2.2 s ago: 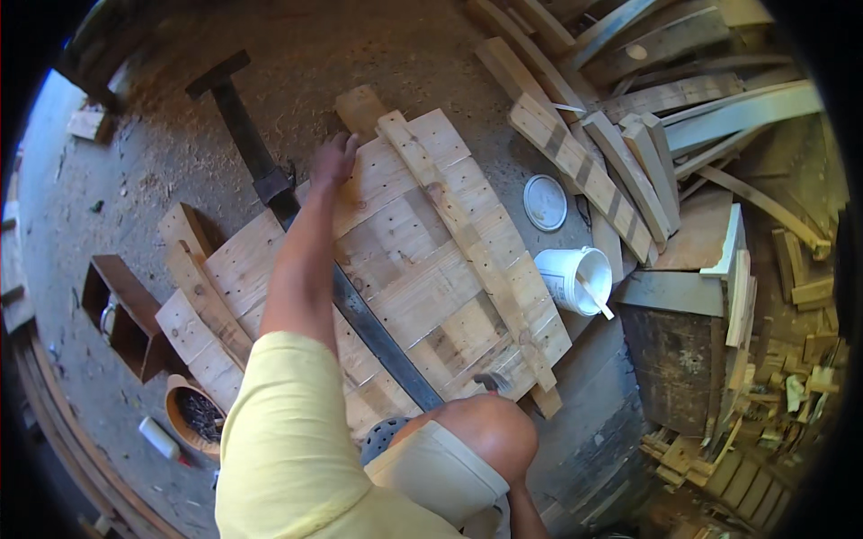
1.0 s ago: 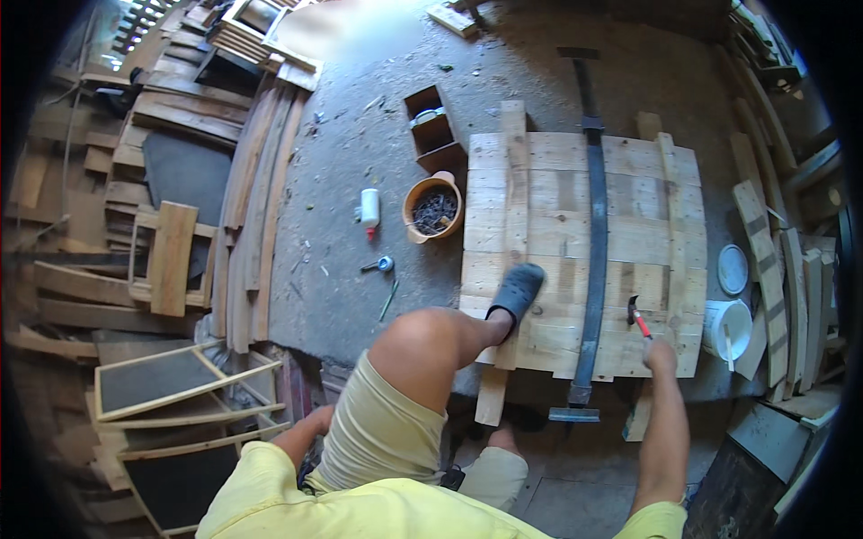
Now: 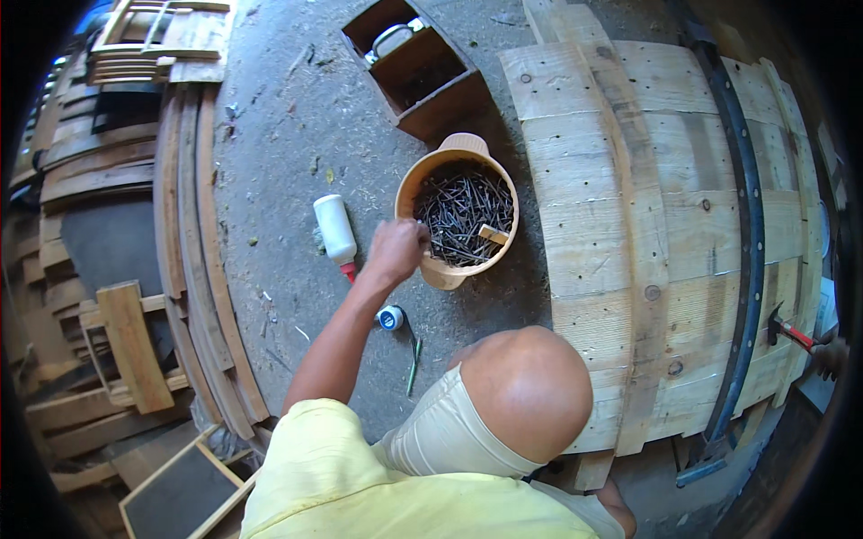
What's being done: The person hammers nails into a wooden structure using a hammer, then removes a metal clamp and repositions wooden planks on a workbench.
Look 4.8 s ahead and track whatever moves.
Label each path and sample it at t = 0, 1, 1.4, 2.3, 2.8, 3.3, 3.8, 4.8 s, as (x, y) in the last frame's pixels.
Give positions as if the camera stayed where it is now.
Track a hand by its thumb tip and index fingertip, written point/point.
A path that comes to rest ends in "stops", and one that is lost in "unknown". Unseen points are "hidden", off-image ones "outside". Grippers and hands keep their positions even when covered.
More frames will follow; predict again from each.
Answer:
red-handled claw hammer: (782, 329) (792, 338) (790, 338) (786, 343) (755, 239) (645, 170) (617, 193) (667, 213)
long steel nail: hidden (410, 204) (410, 201) (577, 149) (577, 148) (579, 151) (581, 152) (598, 77)
left hand: (419, 242)/(419, 240) (403, 199)/(406, 194) (398, 186)/(406, 178) (555, 154)/(555, 135) (568, 186)/(559, 147) (565, 186)/(560, 147) (567, 188)/(562, 148) (575, 146)/(579, 143)

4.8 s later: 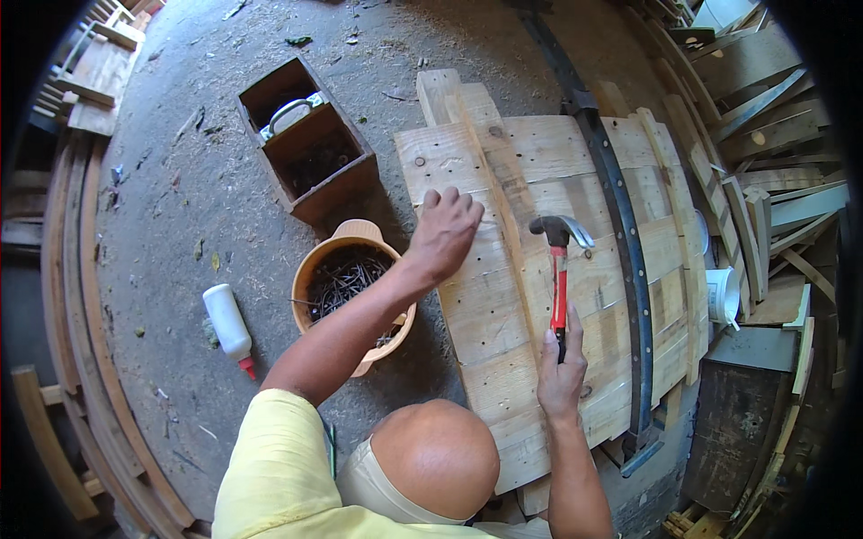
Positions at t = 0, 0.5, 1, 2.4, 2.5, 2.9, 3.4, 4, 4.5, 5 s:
red-handled claw hammer: (558, 269) (652, 240) (650, 129) (567, 156) (639, 89) (552, 175) (564, 189) (614, 150) (594, 135) (590, 182)
long steel nail: (493, 156) (500, 123) (502, 127) (500, 143) (500, 143) (500, 143) hidden hidden hidden hidden
left hand: (466, 221)/(470, 217) (498, 134)/(501, 126) (498, 140)/(500, 129) (449, 115)/(428, 128) (446, 115)/(426, 129) (452, 114)/(432, 128) (453, 116)/(431, 128) (451, 117)/(428, 129) (444, 118)/(423, 134) (452, 123)/(429, 141)
right hand: (551, 334)/(570, 304) (595, 321)/(622, 289) (617, 225)/(599, 217) (589, 209)/(597, 215) (646, 176)/(632, 182) (570, 220)/(579, 224) (577, 236)/(587, 236) (604, 205)/(600, 215) (598, 198)/(592, 205) (609, 234)/(610, 246)

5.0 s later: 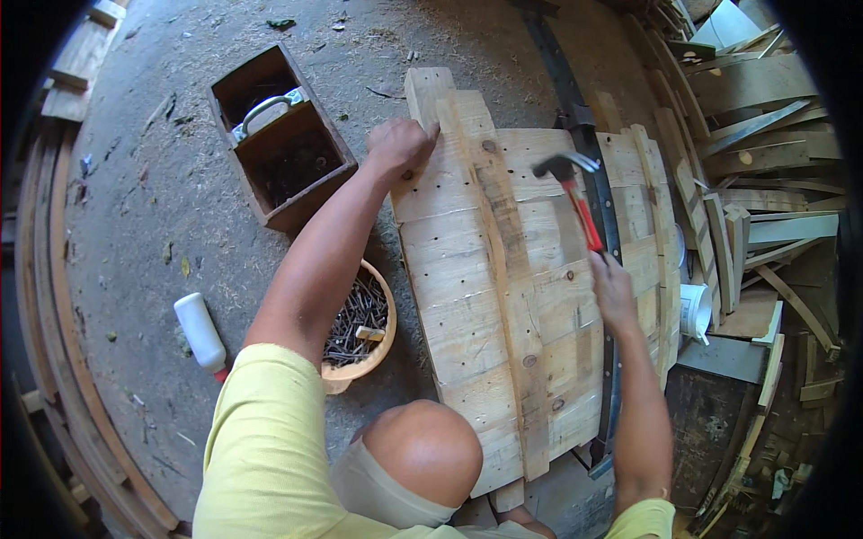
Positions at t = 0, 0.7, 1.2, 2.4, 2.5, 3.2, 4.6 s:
red-handled claw hammer: (577, 199) (596, 307) (623, 441) (598, 479) (599, 479) (596, 491) (526, 482)
long steel nail: hidden hidden hidden hidden hidden (364, 295) (557, 437)
left hand: (436, 127)/(409, 143) (434, 126)/(405, 138) (358, 258)/(363, 251) (359, 317)/(368, 312) (358, 317)/(367, 312) (337, 309)/(339, 305) (559, 440)/(561, 437)
right hand: (593, 255)/(591, 265) (618, 346)/(629, 350) (611, 475)/(605, 478) (579, 492)/(570, 486) (579, 493)/(571, 487) (578, 501)/(570, 494) (510, 508)/(506, 505)

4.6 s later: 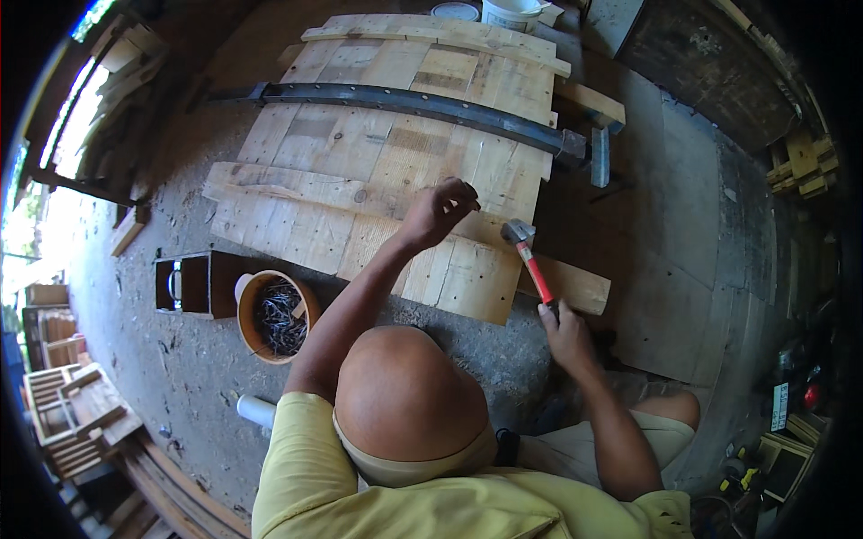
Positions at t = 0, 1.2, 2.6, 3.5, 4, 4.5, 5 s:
red-handled claw hammer: (533, 267) (537, 253) (820, 380) (769, 219) (779, 229) (799, 201) (718, 190)
long steel nail: (467, 205) (497, 229) hidden hidden hidden hidden hidden
left hand: (470, 205)/(472, 201) (488, 234)/(494, 227) (426, 165)/(423, 152) (424, 167)/(417, 157) stops
right hand: (548, 304)/(558, 306) (557, 303)/(567, 314) (764, 344)/(702, 311) (739, 289)/(684, 287) (710, 295)/(683, 285) (734, 270)/(700, 287) (666, 279)/(630, 287)

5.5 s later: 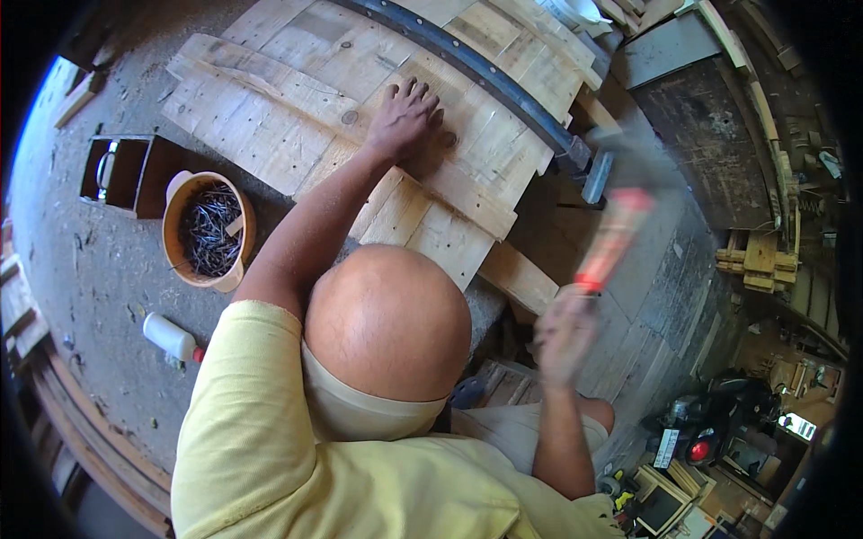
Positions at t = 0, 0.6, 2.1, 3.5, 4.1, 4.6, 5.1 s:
red-handled claw hammer: (610, 243) (502, 262) (462, 312) (477, 319) stops
long metal bar clamp: (461, 55) (461, 55) (461, 55) (420, 60) (441, 54) (443, 50) (445, 58)
left hand: (443, 113)/(434, 101) (437, 114)/(434, 99) (526, 192)/(525, 178) (535, 211)/(532, 187) (534, 212)/(530, 190) (534, 206)/(532, 183) (540, 207)/(530, 187)
right hand: (580, 308)/(560, 313) (515, 311)/(521, 319) (502, 316)/(497, 303) (600, 214)/(597, 206) (661, 201)/(648, 206) (701, 221)/(670, 214) (637, 189)/(626, 207)

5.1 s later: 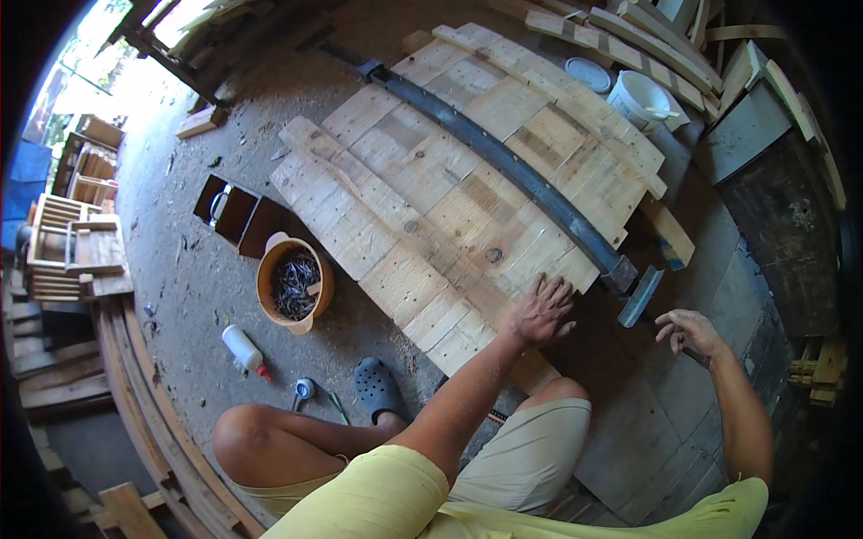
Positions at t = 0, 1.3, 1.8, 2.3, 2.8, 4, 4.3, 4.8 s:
long metal bar clamp: (512, 167) (535, 189) (524, 174) (512, 157) (505, 152) (496, 168) (547, 186) (538, 185)
right hand: (674, 312)/(662, 330) (629, 354)/(626, 378) (595, 365)/(595, 359) (640, 357)/(617, 360) (677, 301)/(673, 300) (727, 301)/(710, 299) (679, 382)/(680, 366) (640, 389)/(631, 389)

